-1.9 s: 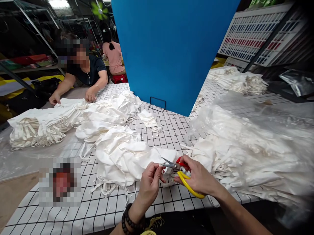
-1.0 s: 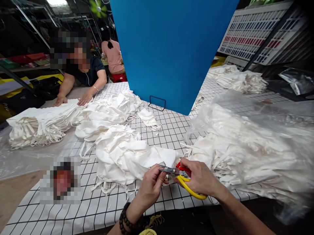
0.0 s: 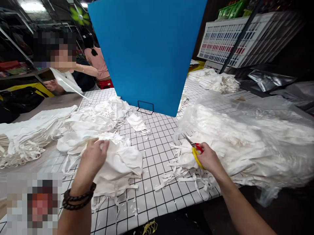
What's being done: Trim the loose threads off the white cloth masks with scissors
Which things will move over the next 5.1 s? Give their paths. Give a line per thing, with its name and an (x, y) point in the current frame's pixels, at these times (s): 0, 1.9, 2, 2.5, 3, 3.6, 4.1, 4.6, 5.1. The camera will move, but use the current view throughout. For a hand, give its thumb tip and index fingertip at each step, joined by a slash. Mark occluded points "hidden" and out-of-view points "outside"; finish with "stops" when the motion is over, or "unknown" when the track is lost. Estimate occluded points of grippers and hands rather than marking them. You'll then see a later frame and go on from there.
red and yellow scissors: (195, 149) (186, 152) (181, 162) (155, 185) (161, 198) (177, 177) (147, 173) (175, 197) (190, 200)
white cloth mask: hidden (161, 180) (159, 182) (163, 188) (165, 192) (168, 199) (180, 193) (164, 179) (165, 177)
left hand: (110, 141)/(108, 142) (129, 198)/(129, 198) (130, 202)/(131, 201) (140, 219)/(139, 214) (161, 209)/(153, 196) outside (184, 208)/(188, 204) (163, 208)/(168, 208) (166, 197)/(168, 201)
right hand: (192, 150)/(195, 149) (179, 151)/(187, 151) (174, 164)/(180, 160) (151, 191)/(155, 182) (158, 210)/(163, 197) (176, 180)/(178, 175) (153, 173)/(148, 166) (167, 205)/(172, 192) (187, 210)/(189, 196)

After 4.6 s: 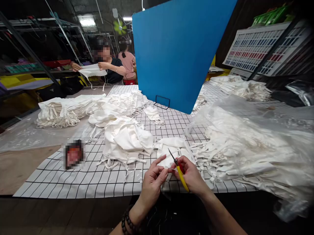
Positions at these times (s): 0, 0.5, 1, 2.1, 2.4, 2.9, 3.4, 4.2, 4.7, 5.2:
red and yellow scissors: (179, 169) (194, 177) (187, 176) (197, 165) (183, 151) (185, 159) (183, 152) (188, 147) (184, 152) (193, 159)
white cloth mask: (172, 151) (173, 154) (174, 155) (174, 160) (169, 163) (171, 164) (173, 157) (177, 156) (175, 159) (179, 162)
left hand: (167, 169)/(172, 174) (171, 165)/(173, 171) (171, 167)/(172, 174) (172, 176)/(173, 184) (158, 155)/(157, 164) (152, 144)/(154, 144) (165, 151)/(164, 154) (176, 163)/(179, 165) (168, 156)/(171, 160) (168, 155)/(170, 158)
right hand: (171, 172)/(177, 166) (189, 184)/(193, 174) (182, 183)/(186, 174) (187, 166)/(194, 166) (180, 153)/(185, 153) (188, 160)/(188, 158) (178, 153)/(181, 148) (181, 145)/(187, 140) (178, 155)/(182, 149) (185, 164)/(191, 157)

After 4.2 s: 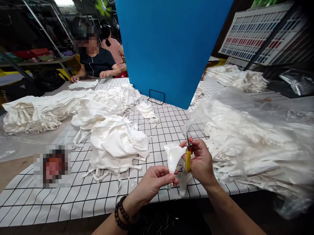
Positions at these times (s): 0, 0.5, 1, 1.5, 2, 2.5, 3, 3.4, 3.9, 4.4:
red and yellow scissors: (188, 153) (183, 158) (195, 167) (186, 176) (187, 178) (187, 178) (230, 172) (227, 168) (264, 224) (255, 186)
white cloth mask: (175, 157) (172, 159) (177, 162) (176, 159) (176, 158) (176, 158) (128, 137) (119, 139) stops
bundle of white masks: hidden hidden hidden hidden hidden hidden hidden (225, 142) (233, 144) (217, 140)
left hand: (176, 175)/(179, 175) (165, 167)/(169, 171) (165, 165)/(168, 168) (167, 169)/(171, 174) (168, 170)/(171, 177) (168, 172)/(171, 180) (110, 96)/(115, 98) (170, 148)/(167, 142) (238, 149)/(235, 129) (202, 143)/(200, 135)
right hand: (180, 152)/(187, 145) (177, 161)/(181, 154) (186, 174)/(192, 164) (179, 186)/(187, 173) (182, 183)/(191, 177) (181, 183)/(192, 178) (216, 168)/(224, 169) (224, 168)/(230, 168) (248, 212)/(255, 216) (247, 176)/(250, 177)

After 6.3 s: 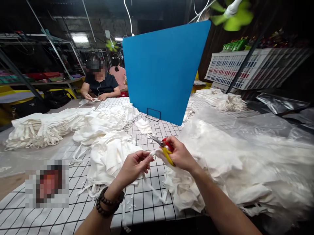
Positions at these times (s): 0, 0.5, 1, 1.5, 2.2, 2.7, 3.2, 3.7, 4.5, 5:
red and yellow scissors: (165, 148) (173, 159) (172, 165) (171, 172) (171, 173) (180, 172) (182, 185) (191, 193) stops
white cloth mask: (169, 163) (172, 174) (171, 175) (176, 177) (173, 180) (171, 175) (173, 171) (181, 169) stops
left hand: (153, 157)/(153, 158) (155, 169)/(157, 164) (155, 174)/(158, 171) (157, 184)/(162, 181) (166, 183)/(172, 192) (167, 184)/(168, 191) (164, 176)/(167, 182) (169, 181)/(173, 186) (171, 184)/(175, 191) (170, 184)/(173, 191)
right hand: (161, 152)/(164, 146) (167, 165)/(172, 158) (174, 164)/(172, 160) (168, 176)/(167, 166) (171, 174)/(168, 168) (179, 175)/(177, 167) (176, 186)/(178, 179) (184, 203)/(191, 192) (183, 200)/(194, 196) (184, 198)/(196, 195)

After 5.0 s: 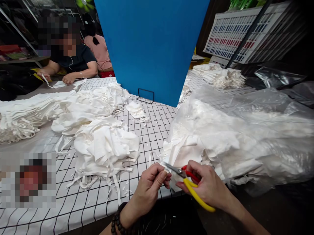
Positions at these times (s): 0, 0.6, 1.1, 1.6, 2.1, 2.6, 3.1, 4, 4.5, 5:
red and yellow scissors: (188, 179) (179, 139) (164, 158) (174, 179) (163, 166) (179, 173) (174, 177) (174, 178) (192, 166) (191, 167)
white cloth mask: (178, 155) (146, 146) (140, 156) (150, 157) (148, 154) (148, 154) (149, 153) (151, 154) (133, 147) (117, 142)
left hand: (165, 173)/(169, 179) (107, 144)/(110, 145) (134, 163)/(140, 169) (155, 177)/(159, 180) (151, 173)/(155, 175) (151, 168)/(156, 172) (156, 171)/(159, 179) (156, 172)/(160, 180) (111, 122)/(114, 126) (122, 153)/(117, 134)
right hand: (181, 183)/(193, 179) (177, 140)/(177, 137) (164, 159)/(162, 156) (168, 182)/(168, 175) (156, 170)/(161, 160) (173, 181)/(182, 172) (169, 187)/(176, 173) (167, 186)/(176, 176) (180, 167)/(190, 166) (181, 168)/(190, 169)

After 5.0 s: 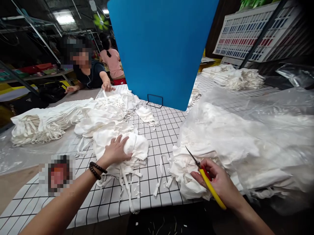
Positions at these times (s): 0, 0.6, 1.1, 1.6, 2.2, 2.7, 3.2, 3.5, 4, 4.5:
red and yellow scissors: (203, 172) (209, 176) (210, 176) (213, 171) (204, 166) (211, 176) (231, 197) (228, 198) stops
white cloth mask: (129, 145) (119, 138) (100, 98) hidden hidden hidden hidden hidden hidden hidden
white cloth mask: hidden hidden hidden (188, 161) (190, 169) (196, 170) (212, 163) (213, 163) stops
loose pile of white masks: (120, 149) (111, 144) (99, 101) (110, 109) stops
left hand: (133, 155)/(129, 137) (115, 143)/(116, 132) (144, 121)/(140, 114) (172, 160)/(172, 158) (190, 169)/(196, 178) (193, 173)/(199, 180) (202, 173)/(209, 181) (205, 177)/(210, 187) (205, 179)/(210, 189) (204, 179)/(210, 189)
right hand: (192, 173)/(202, 174) (198, 177)/(207, 180) (199, 177)/(209, 180) (202, 170)/(207, 166) (202, 166)/(202, 159) (201, 176)/(204, 170) (221, 200)/(232, 193) (225, 202)/(232, 195) (219, 199)/(231, 197) (217, 201)/(231, 200)

